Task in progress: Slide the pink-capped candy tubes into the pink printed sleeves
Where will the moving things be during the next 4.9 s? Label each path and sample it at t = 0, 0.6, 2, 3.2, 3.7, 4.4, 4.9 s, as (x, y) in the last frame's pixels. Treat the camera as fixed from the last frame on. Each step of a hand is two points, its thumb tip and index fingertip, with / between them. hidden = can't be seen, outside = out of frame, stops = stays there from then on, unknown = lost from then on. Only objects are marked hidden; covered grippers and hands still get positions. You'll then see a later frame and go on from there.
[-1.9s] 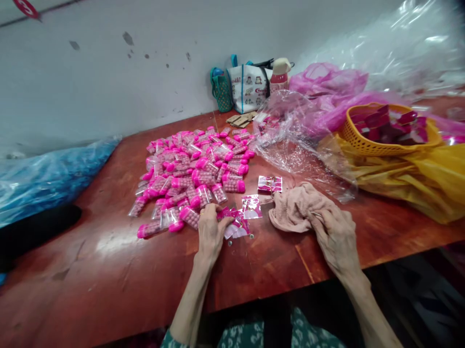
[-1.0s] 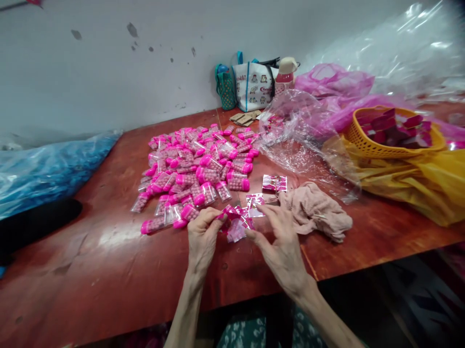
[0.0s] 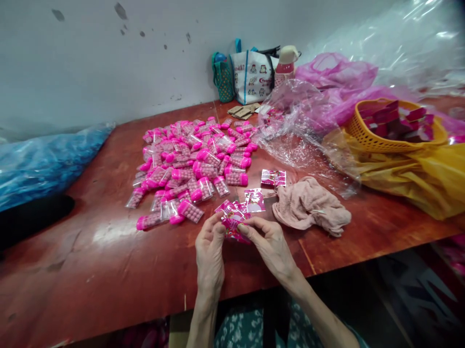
pink printed sleeve: (234, 226) (231, 236) (167, 246) (189, 244) (193, 247) (196, 246) (192, 249)
pink-capped candy tube: (190, 211) (190, 211) (187, 213) (218, 234) stops
left hand: (223, 223)/(223, 216) (224, 235)/(226, 234) (150, 248)/(147, 251) (183, 244)/(184, 242) (193, 249)/(189, 247) (190, 247)/(196, 243) (179, 246)/(179, 246)
right hand: (241, 226)/(237, 229) (236, 234)/(233, 241) (194, 219)/(195, 217) (217, 240)/(220, 238) (202, 252)/(209, 253) (203, 245)/(214, 259) (221, 238)/(221, 240)

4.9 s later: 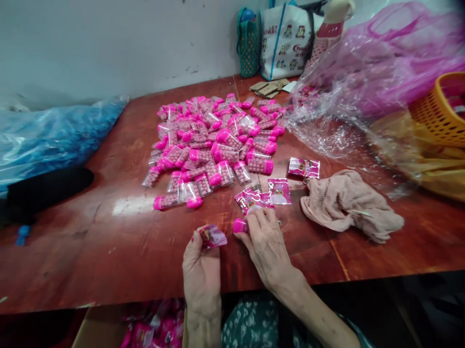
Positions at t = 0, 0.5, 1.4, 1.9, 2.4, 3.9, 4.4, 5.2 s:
pink printed sleeve: (211, 236) (217, 236) (223, 243) (218, 234) (215, 235) (203, 220) (202, 223) (206, 222)
pink-capped candy tube: (243, 225) (249, 227) (250, 240) (244, 237) (238, 242) (219, 233) stops
left hand: (198, 232)/(199, 232) (209, 233)/(213, 228) (220, 236)/(222, 229) (220, 237)/(219, 229) (218, 243)/(219, 238) (215, 232)/(219, 229) (210, 228)/(221, 225) (213, 227)/(224, 227)
right hand: (243, 227)/(243, 230) (237, 231)/(246, 227) (237, 249)/(234, 237) (231, 248)/(232, 232) (228, 257)/(224, 228) (225, 246)/(220, 242) (223, 243)/(219, 248) (223, 238)/(224, 251)

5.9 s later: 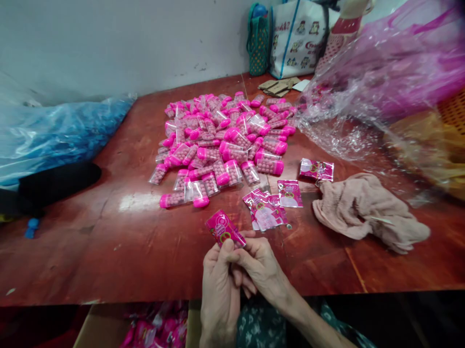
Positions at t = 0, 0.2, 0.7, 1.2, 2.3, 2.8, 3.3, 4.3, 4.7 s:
pink printed sleeve: hidden hidden hidden (263, 201) (258, 199) (268, 204) (266, 205) (294, 265) (292, 266)
beige cloth: (368, 211) (368, 211) (368, 211) (361, 204) (364, 201) (363, 202) (365, 203) (368, 208) (368, 208)
right hand: (226, 249)/(235, 277) (225, 252)/(235, 279) (238, 267)/(241, 278) (375, 222)/(369, 219) (372, 217)/(372, 223) (372, 218)/(372, 224) (377, 218)/(380, 217) (297, 256)/(297, 257) (288, 257)/(288, 271)

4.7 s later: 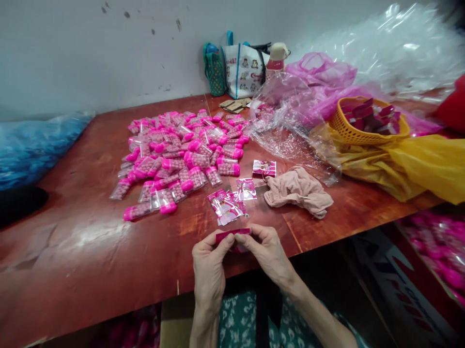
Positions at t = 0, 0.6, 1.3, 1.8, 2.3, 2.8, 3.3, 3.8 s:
pink printed sleeve: (233, 236) (231, 242) (228, 238) (224, 248) (198, 248) (168, 249) (172, 251) (180, 249)
pink-capped candy tube: (213, 176) (213, 176) (213, 176) (213, 176) (213, 176) (213, 178) (207, 227) (215, 242)
left hand: (234, 234)/(233, 237) (225, 235)/(229, 237) (217, 236)/(225, 237) (222, 246)/(223, 241) (201, 246)/(200, 242) (172, 248)/(168, 245) (171, 249)/(166, 245) (181, 251)/(176, 245)
right hand: (237, 234)/(240, 247) (238, 234)/(237, 238) (241, 231)/(236, 240) (238, 236)/(234, 246) (213, 216)/(214, 230) (210, 181)/(212, 178) (208, 235)/(206, 222) (216, 248)/(211, 237)

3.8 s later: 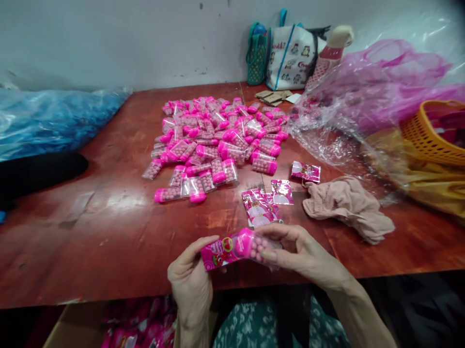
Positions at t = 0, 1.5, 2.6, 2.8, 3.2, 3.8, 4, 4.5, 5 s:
pink printed sleeve: (226, 250) (218, 228) (216, 225) (217, 229) (225, 223) (238, 225) (238, 222) (243, 238) (248, 240)
pink-capped candy tube: (256, 246) (237, 241) (233, 247) (234, 252) (239, 242) (246, 242) (247, 241) (250, 253) (253, 253)
left hand: (215, 247)/(211, 240) (226, 234)/(232, 231) (219, 237)/(232, 233) (215, 242)/(235, 235) (236, 235)/(237, 229) (246, 243)/(247, 232) (241, 243)/(248, 234) (253, 255)/(259, 251) (258, 257)/(269, 259)
right hand: (262, 256)/(253, 241) (241, 257)/(236, 261) (246, 283)/(228, 261) (241, 268)/(230, 264) (239, 255)/(235, 261) (244, 254)/(237, 260) (245, 253)/(243, 266) (255, 269)/(251, 285) (252, 276)/(252, 309)

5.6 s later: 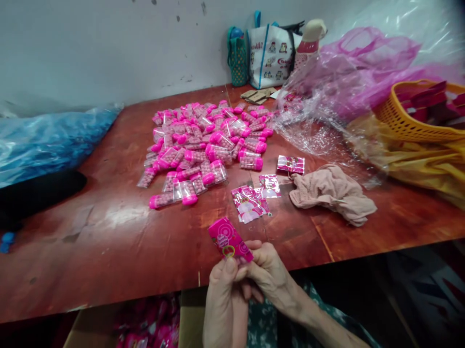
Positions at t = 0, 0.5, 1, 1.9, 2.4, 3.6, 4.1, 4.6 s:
pink printed sleeve: (230, 242) (176, 268) hidden hidden hidden hidden hidden hidden
pink-capped candy tube: (233, 248) (182, 276) hidden hidden hidden hidden hidden hidden
pink printed sleeve: hidden hidden (246, 193) (246, 193) (246, 194) (245, 193) (251, 188) (252, 183)
left hand: (235, 255)/(250, 254) (176, 283)/(188, 273) (242, 255)/(238, 245) (295, 191)/(293, 189) (231, 209)/(233, 206) (239, 201)/(237, 199) (249, 194)/(247, 196) (250, 191)/(243, 193)
right hand: (234, 263)/(241, 297) (235, 263)/(231, 282) (315, 194)/(314, 196) (331, 187)/(330, 188) (247, 206)/(247, 209) (251, 202)/(253, 204) (249, 203)/(251, 205) (252, 197)/(247, 210)

